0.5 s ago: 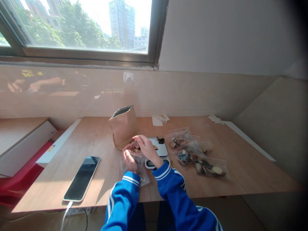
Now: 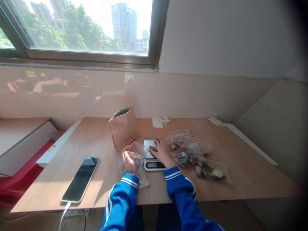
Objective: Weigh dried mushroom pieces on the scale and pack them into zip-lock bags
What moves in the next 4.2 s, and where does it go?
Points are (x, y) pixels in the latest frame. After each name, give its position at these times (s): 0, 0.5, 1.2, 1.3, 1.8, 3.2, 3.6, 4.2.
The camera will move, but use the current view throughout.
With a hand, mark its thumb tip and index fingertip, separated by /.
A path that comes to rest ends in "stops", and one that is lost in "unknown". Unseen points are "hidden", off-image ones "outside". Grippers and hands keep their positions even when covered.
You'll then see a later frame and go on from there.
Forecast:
clear zip-lock bag with red seal: (133, 160) (134, 159) (134, 159) (134, 158) (133, 158) (133, 160) (138, 150) (153, 146)
pile of dried mushroom pieces: (154, 148) (156, 150) (158, 146) (157, 146) hidden hidden (139, 155) (154, 151)
left hand: (125, 151)/(129, 147) (124, 151)/(129, 147) (125, 150)/(129, 148) (125, 150)/(129, 147) (125, 151)/(129, 147) (124, 151)/(127, 147) (126, 148)/(129, 141) (124, 145)/(124, 142)
right hand: (151, 148)/(154, 141) (152, 151)/(152, 146) (156, 144)/(154, 145) (157, 143)/(154, 143) (145, 136)/(143, 131) (142, 145)/(140, 141) (139, 156)/(146, 147) (167, 145)/(163, 146)

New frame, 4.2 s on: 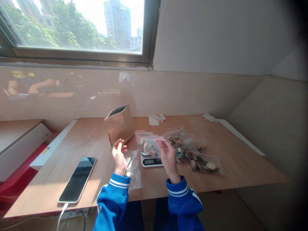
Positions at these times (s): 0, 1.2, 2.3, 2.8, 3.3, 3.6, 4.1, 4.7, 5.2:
clear zip-lock bag with red seal: (150, 144) (152, 157) (150, 158) (151, 159) (149, 161) (150, 161) stops
pile of dried mushroom pieces: (150, 148) (150, 163) (148, 161) (149, 161) (147, 165) stops
left hand: (121, 144)/(121, 141) (136, 147)/(137, 146) (137, 151)/(136, 151) (136, 152)/(134, 153) (137, 154)/(137, 153) (136, 154)/(134, 155) (141, 155)/(141, 154) (145, 158)/(144, 156) (144, 157)/(143, 157)
right hand: (162, 142)/(159, 143) (171, 146)/(166, 150) (168, 148)/(168, 147) (169, 149)/(168, 148) (163, 151)/(161, 151) (163, 151)/(162, 151) (161, 154)/(158, 152) (161, 157)/(157, 153) (156, 155)/(156, 155)

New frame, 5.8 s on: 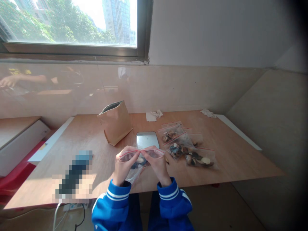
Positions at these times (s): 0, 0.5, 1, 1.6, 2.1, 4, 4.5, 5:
brown paper pouch: (116, 123) (116, 123) (116, 123) (116, 123) (117, 122) (125, 142) (122, 135) (120, 128)
clear zip-lock bag with red seal: (141, 158) (144, 157) (185, 154) (187, 153) stops
clear zip-lock bag with red seal: (134, 175) (134, 175) (135, 166) (121, 161) (119, 162) stops
single dark dried mushroom slice: hidden hidden (166, 159) (166, 157) (157, 140) (153, 140) (153, 140) hidden
pile of dried mushroom pieces: (141, 161) (142, 160) (184, 158) (188, 158) stops
left hand: (140, 153)/(139, 154) (136, 149)/(139, 151) (132, 158)/(136, 156) (118, 156)/(113, 152) (118, 137)/(111, 133) (114, 140)/(118, 134) unknown
right hand: (142, 151)/(143, 152) (151, 147)/(145, 153) (191, 140)/(199, 135) (166, 159)/(166, 155) (159, 140)/(158, 141) unknown

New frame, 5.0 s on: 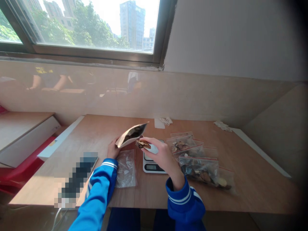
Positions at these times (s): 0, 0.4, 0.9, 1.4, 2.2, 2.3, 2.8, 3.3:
brown paper pouch: (128, 133) (126, 128) stops
handful of dried mushroom pieces: (144, 144) (158, 148) (154, 150) stops
right hand: (145, 149)/(141, 140) (159, 150)/(155, 144) (159, 151)/(155, 143) (158, 145)/(153, 142) (157, 144)/(155, 141) (157, 144)/(156, 141) (161, 141)/(158, 140) (150, 152)/(150, 146)

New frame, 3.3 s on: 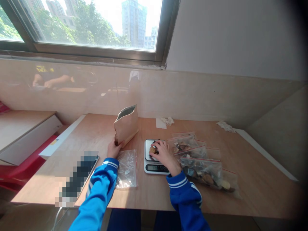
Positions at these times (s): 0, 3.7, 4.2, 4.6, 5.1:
brown paper pouch: (127, 125) (133, 142) (132, 141) (132, 138) (130, 130)
few dried mushroom pieces: hidden hidden (137, 148) (141, 142) (167, 152)
right hand: (151, 152)/(151, 146) (124, 146)/(124, 141) (136, 150)/(132, 148) (141, 145)/(140, 140) (166, 153)/(164, 151)

